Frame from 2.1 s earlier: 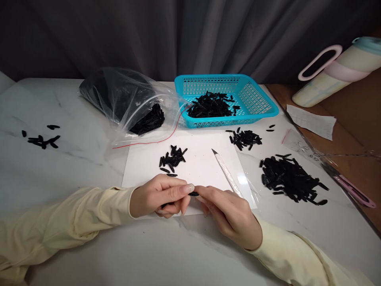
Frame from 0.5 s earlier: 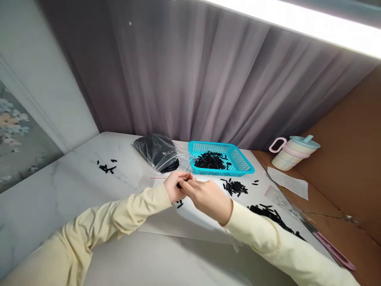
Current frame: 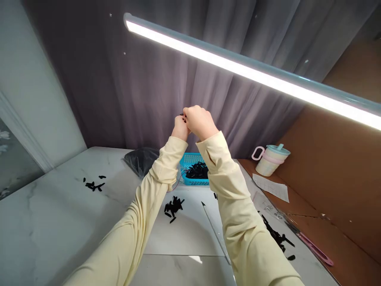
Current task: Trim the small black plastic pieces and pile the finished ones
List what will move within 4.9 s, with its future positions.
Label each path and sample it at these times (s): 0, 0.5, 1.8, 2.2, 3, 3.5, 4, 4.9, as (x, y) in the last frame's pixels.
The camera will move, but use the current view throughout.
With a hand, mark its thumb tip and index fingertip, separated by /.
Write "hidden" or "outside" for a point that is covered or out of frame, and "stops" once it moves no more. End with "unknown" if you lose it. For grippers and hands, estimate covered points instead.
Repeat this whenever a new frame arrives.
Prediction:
bunch of small black plastic pieces: (174, 207) hidden (174, 210) (181, 213) (180, 196) (179, 187) (179, 185) (180, 194)
right hand: (189, 118)/(187, 120) (186, 216)/(179, 211) (173, 219)/(171, 199) (194, 191)/(191, 187) unknown

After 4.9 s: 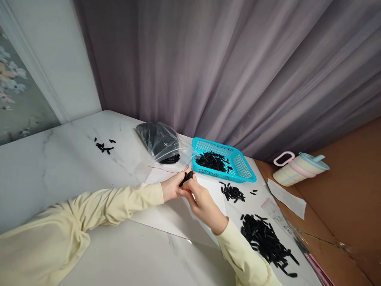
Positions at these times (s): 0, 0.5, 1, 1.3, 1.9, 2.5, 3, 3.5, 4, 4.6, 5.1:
bunch of small black plastic pieces: (186, 178) (186, 181) (184, 185) (181, 182) (187, 187) (186, 200) (186, 198) stops
small black plastic piece: hidden hidden (196, 177) (207, 186) (203, 203) (202, 207) stops
left hand: (193, 163)/(193, 173) (193, 173)/(194, 178) (192, 172)/(196, 175) (191, 174)/(191, 176) (201, 192)/(194, 196) (202, 204)/(189, 211) (200, 201)/(193, 212) (199, 201)/(194, 211) stops
right hand: (184, 190)/(185, 197) (183, 188)/(187, 196) (197, 170)/(195, 182) (207, 179)/(208, 192) (206, 205)/(201, 202) (201, 210)/(201, 210) (202, 211)/(201, 207) (204, 211)/(201, 204) stops

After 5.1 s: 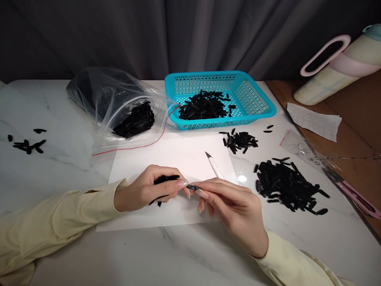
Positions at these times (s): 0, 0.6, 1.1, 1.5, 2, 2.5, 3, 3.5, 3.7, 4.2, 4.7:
bunch of small black plastic pieces: (164, 183) (164, 185) (163, 187) (163, 185) (164, 185) (166, 186) (163, 180) (162, 186) (162, 191) (158, 194) (158, 181)
small black plastic piece: hidden hidden hidden hidden hidden hidden hidden (180, 183) (189, 193) (199, 172) (203, 174)
left hand: (185, 182)/(187, 197) (184, 187)/(185, 200) (185, 190)/(184, 201) (184, 186)/(185, 199) (185, 184)/(185, 199) (187, 181)/(184, 196) (186, 180)/(174, 198) (186, 196)/(178, 205) (188, 203)/(173, 207) (188, 177)/(169, 194) (187, 181)/(164, 185)
right hand: (202, 191)/(191, 188) (202, 193)/(190, 187) (201, 192)/(190, 186) (201, 192)/(190, 187) (202, 189)/(196, 194) (203, 184)/(198, 196) (230, 68)/(231, 98) (180, 178)/(194, 198) (191, 184)/(200, 203) (199, 176)/(197, 174) (197, 177)/(195, 173)

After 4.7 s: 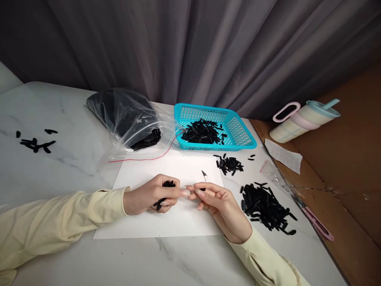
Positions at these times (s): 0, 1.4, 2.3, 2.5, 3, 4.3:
bunch of small black plastic pieces: (165, 191) (167, 201) (166, 201) (167, 201) (166, 200) (171, 199)
small black plastic piece: (201, 189) (190, 198) (190, 194) (190, 194) (190, 195) (272, 200)
left hand: (189, 193)/(169, 196) (189, 192)/(182, 208) (187, 188)/(176, 205) (188, 188)/(177, 205) (189, 191)/(179, 206) (193, 209)/(181, 218)
right hand: (197, 190)/(195, 188) (195, 197)/(196, 196) (198, 196)/(190, 201) (197, 196)/(190, 201) (196, 199)/(188, 199) (280, 201)/(273, 201)

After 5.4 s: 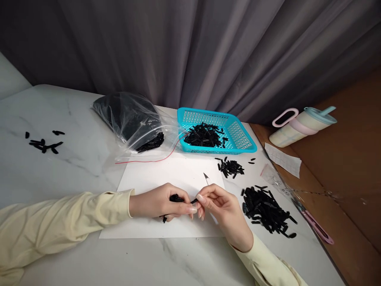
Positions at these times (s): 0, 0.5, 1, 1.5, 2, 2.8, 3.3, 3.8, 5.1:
bunch of small black plastic pieces: (175, 200) (170, 199) (170, 200) (172, 200) (170, 197) (168, 200) (168, 201) (168, 201) (169, 209)
small black plastic piece: (194, 201) (192, 196) (195, 193) (196, 195) (194, 196) (191, 196) (191, 197) (191, 198) (194, 202)
left hand: (197, 209)/(189, 218) (193, 192)/(186, 207) (192, 192)/(188, 205) (192, 198)/(193, 210) (189, 193)/(190, 205) (188, 190)/(174, 210) (188, 192)/(188, 212) (188, 192)/(190, 212) (191, 206)/(193, 222)
right hand: (197, 195)/(198, 200) (197, 198)/(195, 196) (199, 198)/(197, 192) (197, 202)/(189, 184) (196, 201)/(190, 186) (197, 200)/(189, 192) (197, 200)/(188, 196) (198, 199)/(189, 201) (197, 194)/(196, 204)

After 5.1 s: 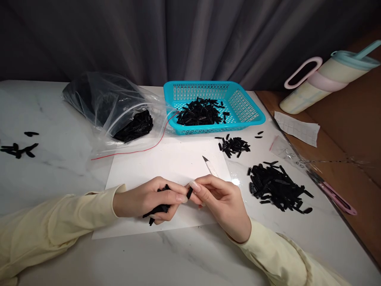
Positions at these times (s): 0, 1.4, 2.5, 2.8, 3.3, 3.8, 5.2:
small black plastic piece: (189, 192) (189, 194) (190, 191) (190, 191) (190, 191) (247, 150) hidden
left hand: (187, 197)/(190, 214) (187, 196)/(165, 215) (185, 195)/(162, 214) (185, 195)/(162, 214) (185, 195)/(159, 214) (186, 195)/(199, 194) (188, 203)/(173, 208)
right hand: (192, 184)/(192, 194) (187, 205)/(175, 182) (195, 195)/(184, 188) (196, 196)/(185, 189) (195, 196)/(185, 189) (256, 155)/(249, 154) (187, 188)/(178, 176)

